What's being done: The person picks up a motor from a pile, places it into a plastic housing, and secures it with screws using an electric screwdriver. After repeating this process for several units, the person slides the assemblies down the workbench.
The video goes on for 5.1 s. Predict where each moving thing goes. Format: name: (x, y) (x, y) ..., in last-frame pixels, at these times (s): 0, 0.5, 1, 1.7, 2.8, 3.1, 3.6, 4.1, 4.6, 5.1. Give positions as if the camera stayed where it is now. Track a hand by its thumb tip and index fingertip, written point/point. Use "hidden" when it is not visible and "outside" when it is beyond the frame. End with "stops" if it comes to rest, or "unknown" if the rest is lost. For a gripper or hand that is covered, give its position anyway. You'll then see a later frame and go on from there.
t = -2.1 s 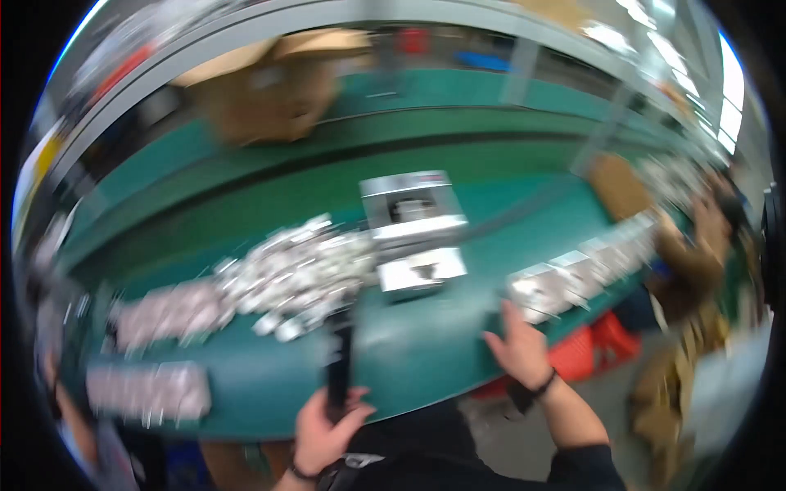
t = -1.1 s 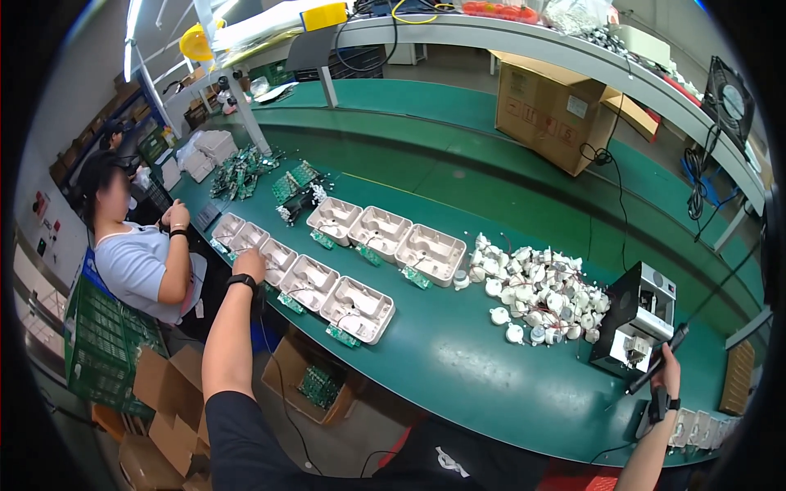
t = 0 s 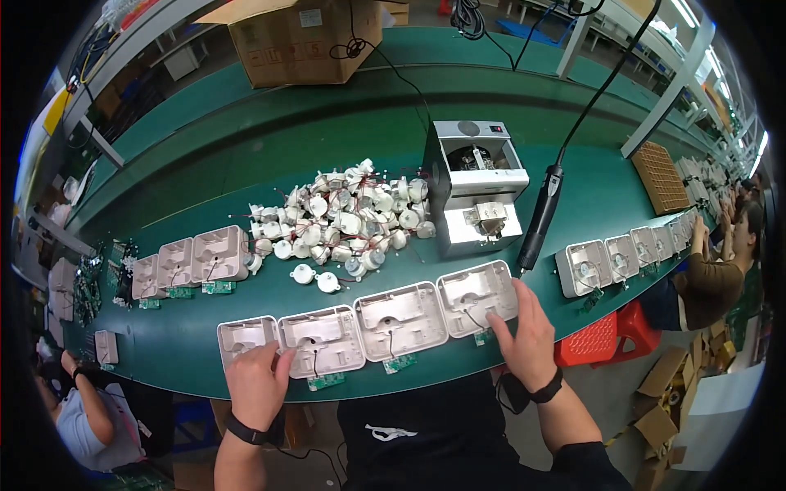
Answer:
small white wired motor: hidden hidden hidden hidden hidden hidden hidden (464, 378) (486, 310) (476, 300)
small white wired motor: hidden hidden hidden hidden hidden hidden hidden hidden (443, 392) (401, 405)
small white wired motor: hidden hidden hidden hidden hidden hidden hidden hidden (426, 373) (384, 389)
small white wired motor: hidden hidden hidden (225, 175) (337, 198) (272, 214) (360, 368) (428, 387) (412, 388) (368, 400)
left hand: (284, 356)/(272, 352) (311, 294)/(329, 276) (327, 286)/(338, 269) (236, 194)/(233, 170) (324, 169)/(344, 164) (265, 186)/(282, 171) (348, 341)/(370, 309) (460, 391)/(462, 360) (437, 390)/(439, 359) (388, 410)/(395, 374)
right hand: (496, 316)/(515, 281) (364, 281)/(358, 268) (372, 266)/(360, 258) (366, 152)/(367, 129) (354, 135)/(360, 129) (358, 112)/(361, 119) (444, 334)/(416, 289) (481, 395)/(478, 367) (511, 317)/(501, 300) (493, 316)/(477, 300)

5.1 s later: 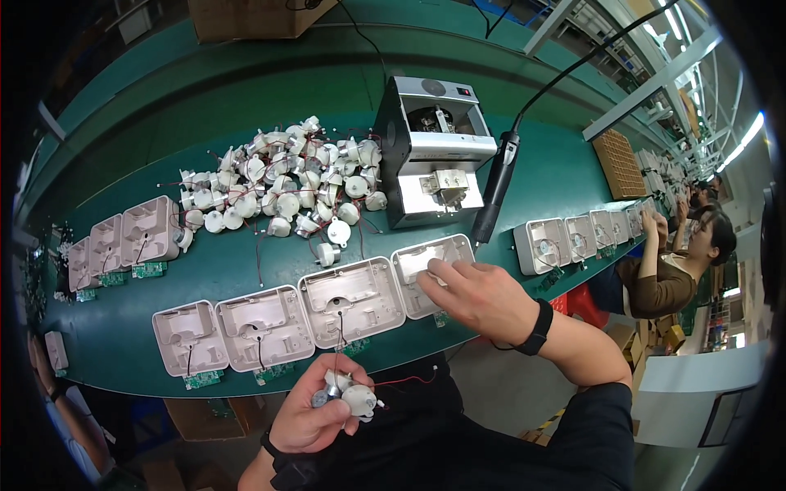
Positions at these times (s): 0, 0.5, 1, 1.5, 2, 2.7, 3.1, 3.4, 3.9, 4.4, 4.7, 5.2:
small white wired motor: (359, 400) (367, 385) (370, 381) hidden hidden (374, 316) (345, 309) (344, 308) hidden hidden hidden hidden
small white wired motor: (338, 383) (342, 373) (333, 377) hidden hidden (343, 413) (330, 408) (325, 396) hidden hidden hidden (300, 360)
small white wired motor: (322, 398) (329, 392) (325, 397) (328, 386) (325, 405) (322, 429) (312, 425) (305, 408) (339, 391) hidden hidden hidden
left hand: (346, 408)/(349, 365) (362, 396)/(352, 354) (371, 393)/(355, 359) (345, 393)/(347, 358) (352, 403)/(382, 415) (344, 426)/(354, 398) (326, 423)/(333, 390) (326, 409)/(319, 376) (364, 399)/(347, 372) (300, 402)/(295, 365) (298, 416)/(295, 379) (283, 434)/(271, 406)
right hand: (452, 296)/(434, 278) (453, 314)/(437, 296) (386, 369)/(375, 360) (372, 395)/(367, 375) (400, 438)/(376, 447) (392, 324)/(377, 302) (365, 328)/(348, 312) (369, 320)/(350, 308) (367, 381)/(354, 365) (313, 406)/(299, 404) (317, 416)/(295, 420) (333, 379)/(316, 383)

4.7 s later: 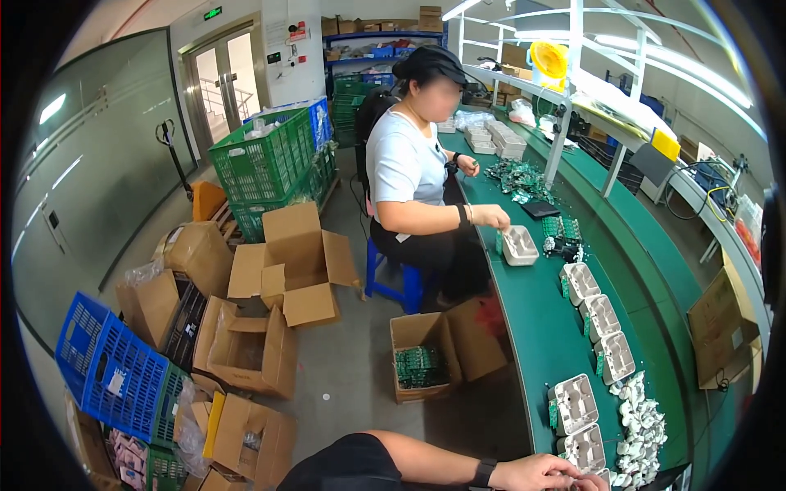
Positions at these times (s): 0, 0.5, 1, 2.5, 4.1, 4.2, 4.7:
small white wired motor: hidden (616, 482) (570, 460) (558, 451) stops
small white wired motor: hidden hidden (547, 404) (555, 457) (582, 397) (582, 397) (589, 418)
left hand: (572, 483)/(584, 478) (549, 474)/(562, 465) (533, 400)/(541, 393) (537, 466)/(557, 461) (549, 394)/(568, 387) (548, 392)/(567, 384) (550, 380)/(558, 364)
right hand: outside/(583, 482) outside/(623, 486) (580, 464)/(590, 458) (568, 465)/(561, 468) unknown

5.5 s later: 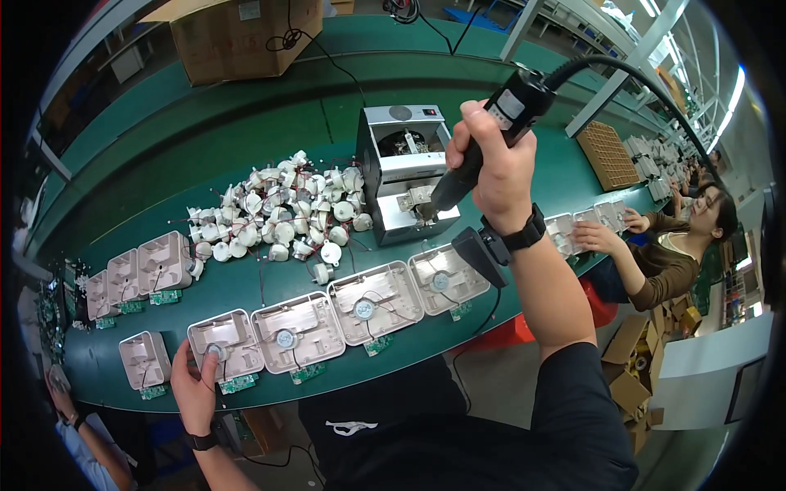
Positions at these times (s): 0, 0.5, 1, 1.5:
black electric screwdriver: (489, 137) (541, 241) (514, 241) (528, 210)
left hand: (210, 356)/(189, 339) (207, 354)/(183, 321) unknown
right hand: (469, 111)/(473, 109) (525, 223)/(529, 206) (484, 233)/(498, 221) (507, 199)/(513, 184)

